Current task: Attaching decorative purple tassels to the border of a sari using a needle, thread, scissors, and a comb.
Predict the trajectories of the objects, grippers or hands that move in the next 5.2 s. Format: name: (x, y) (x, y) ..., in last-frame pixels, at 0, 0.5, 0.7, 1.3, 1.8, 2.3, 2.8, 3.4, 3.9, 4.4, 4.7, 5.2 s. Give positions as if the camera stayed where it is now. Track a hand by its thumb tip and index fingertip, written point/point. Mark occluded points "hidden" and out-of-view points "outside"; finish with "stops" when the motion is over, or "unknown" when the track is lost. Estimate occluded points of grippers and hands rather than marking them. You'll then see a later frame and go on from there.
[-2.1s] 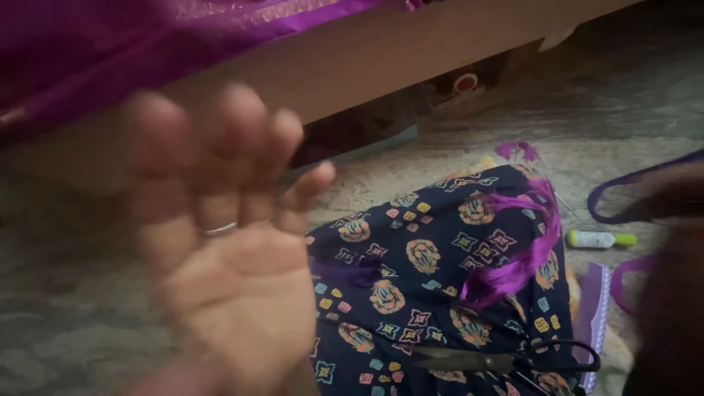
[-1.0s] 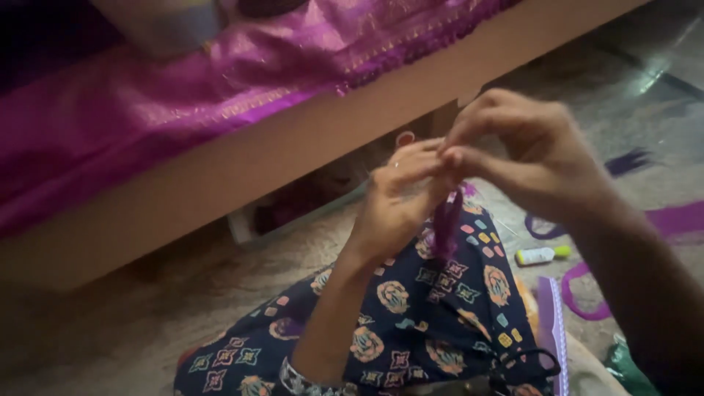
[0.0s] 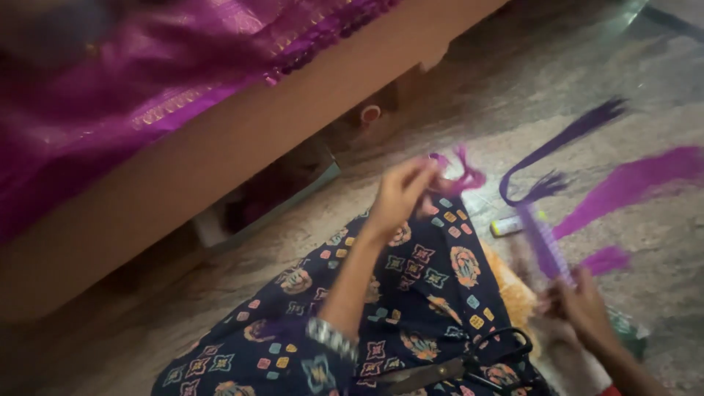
magenta thread bundle with needle: (456, 178) (423, 245) (432, 235) (441, 229) (428, 227) (420, 233) (425, 230) (421, 234) (420, 231) (415, 233) stops
purple plastic comb: (547, 251) (436, 222) (453, 191) (447, 214) (446, 199) (433, 185) (433, 200) (406, 197) (434, 176) (432, 165) (426, 186) (416, 173)
left hand: (432, 170)/(445, 172) (379, 270)/(390, 267) (398, 260)/(407, 255) (413, 257)/(421, 249) (393, 252)/(401, 242) (389, 271)/(395, 261) (384, 271)/(387, 259) (400, 268)/(399, 257) (378, 276)/(375, 271) (374, 281)/(370, 273) (371, 285)/(370, 279) (373, 290)/(370, 280)
right hand: (551, 279)/(554, 279) (464, 254)/(464, 231) (481, 217)/(482, 206) (490, 229)/(489, 222) (474, 233)/(471, 204) (467, 203)/(460, 178) (468, 198)/(471, 192) (441, 221)/(436, 209) (464, 214)/(456, 192) (460, 193)/(461, 174) (466, 192)/(460, 181) (459, 196)/(450, 185)

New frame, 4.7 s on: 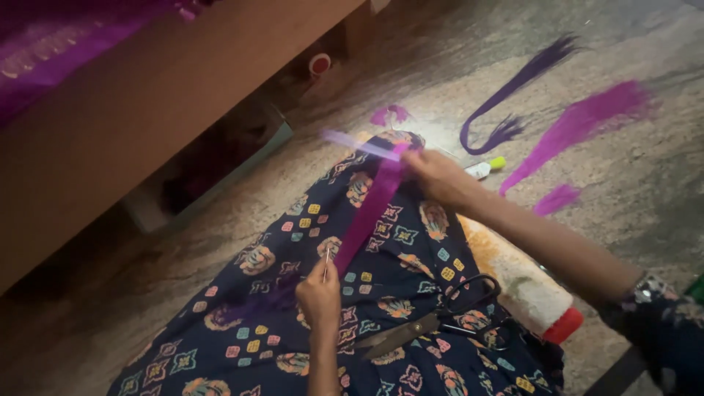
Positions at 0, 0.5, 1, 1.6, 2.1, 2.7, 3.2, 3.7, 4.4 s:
purple plastic comb: (374, 151) (361, 136) (398, 104) (371, 198) (384, 174) (378, 116) (368, 202) (385, 201) (404, 190)
right hand: (420, 159)/(413, 148) (412, 162)/(403, 151) (417, 164)/(414, 140) (417, 228)/(398, 206) (426, 198)/(406, 181) (403, 166)/(390, 148) (410, 185)/(398, 177) (432, 211)/(414, 199) (446, 194)/(440, 178)

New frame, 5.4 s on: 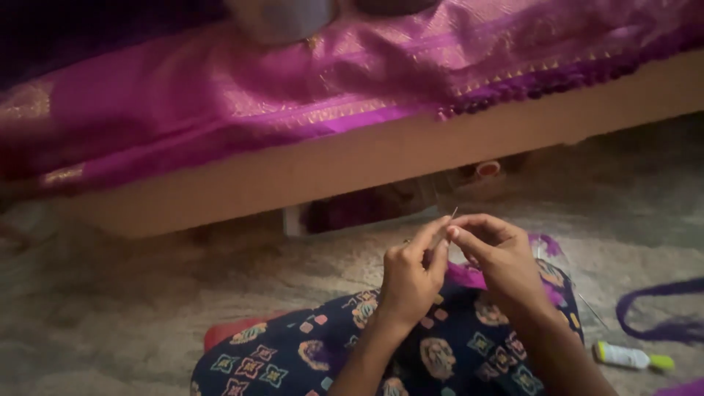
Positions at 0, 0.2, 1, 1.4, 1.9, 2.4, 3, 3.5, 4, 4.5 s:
magenta thread bundle with needle: (473, 277) (461, 255) (455, 208) (435, 181) (444, 198) (435, 189) (441, 191) (432, 179) (424, 182) (424, 198)
left hand: (447, 241)/(449, 216) (441, 217)/(441, 197) (418, 128)/(422, 131) (417, 127)/(423, 138) (411, 128)/(417, 129) (415, 129)/(420, 132) (415, 127)/(420, 131) (419, 126)/(418, 133) (400, 112)/(424, 132) (395, 111)/(407, 147)
right hand: (456, 233)/(451, 228) (448, 211)/(443, 207) (431, 146)/(427, 143) (431, 135)/(427, 131) (428, 135)/(423, 135) (431, 140)/(427, 139) (430, 138)/(424, 136) (431, 134)/(445, 119) (429, 125)/(415, 134) (431, 126)/(418, 139)

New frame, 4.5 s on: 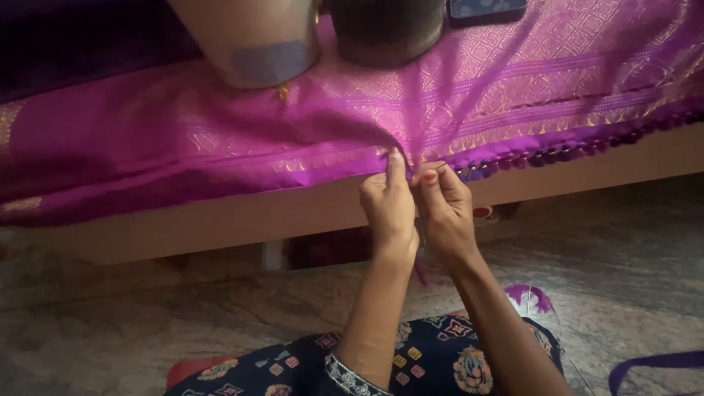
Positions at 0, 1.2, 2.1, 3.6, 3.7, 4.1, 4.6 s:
magenta thread bundle with needle: (419, 247) (467, 235) hidden hidden (555, 301) (448, 265) (447, 209)
left hand: (393, 152)/(404, 190) (441, 169)/(443, 154) (431, 195)/(451, 173) (453, 192)/(436, 185) (453, 195)/(438, 191) (446, 197)/(433, 203) (431, 190)/(424, 199)
right hand: (430, 172)/(416, 184) (459, 144)/(448, 144) unknown

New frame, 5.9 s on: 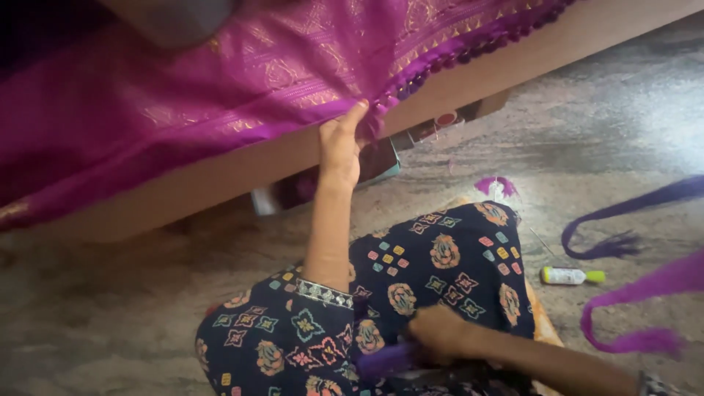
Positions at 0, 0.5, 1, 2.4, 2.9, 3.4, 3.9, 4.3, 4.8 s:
magenta thread bundle with needle: (374, 123) (407, 167) (395, 156) (408, 166) (389, 158) (395, 175) (380, 157) (392, 176) (377, 158)
purple plastic comb: (401, 356) (486, 96) (471, 95) (492, 159) (441, 323) (441, 323) (441, 323) (441, 323) (442, 332)
left hand: (361, 105)/(369, 105) (380, 112)/(385, 114) (380, 114)/(386, 115) (385, 122)/(392, 118) (386, 139)/(397, 137) (378, 146)/(376, 140) (378, 134)/(379, 132) (371, 126)/(383, 127) (372, 122)/(379, 125)
right hand: (425, 345)/(424, 339) (469, 112)/(439, 113) (457, 110)/(433, 105) (455, 157)/(442, 148) (449, 247)/(439, 241) (379, 137)/(372, 147) (378, 120)/(370, 127) (379, 133)/(371, 139) (412, 343)/(407, 324)

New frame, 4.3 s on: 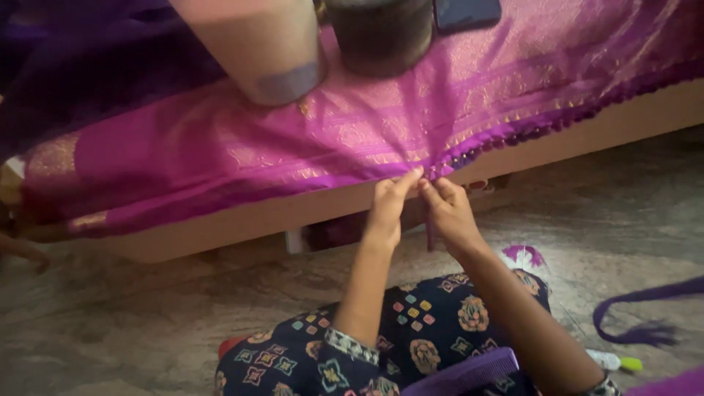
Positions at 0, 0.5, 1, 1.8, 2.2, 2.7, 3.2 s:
magenta thread bundle with needle: (430, 220) (417, 201) (434, 213) (439, 220) (428, 204) (439, 225) (431, 216)
purple plastic comb: (464, 374) (466, 384) (538, 214) (519, 246) (458, 369) stops
left hand: (415, 172)/(425, 174) (416, 169)/(422, 171) (428, 172)/(430, 167) (428, 176)/(439, 178) (429, 190)/(439, 191) (422, 192)/(424, 183) (433, 178)/(440, 187)
right hand: (423, 180)/(414, 184) (430, 392)/(425, 370) (481, 181)/(472, 177) (479, 225)/(472, 214) (464, 267)/(454, 256) (435, 182)/(424, 190) (436, 194)/(422, 194)

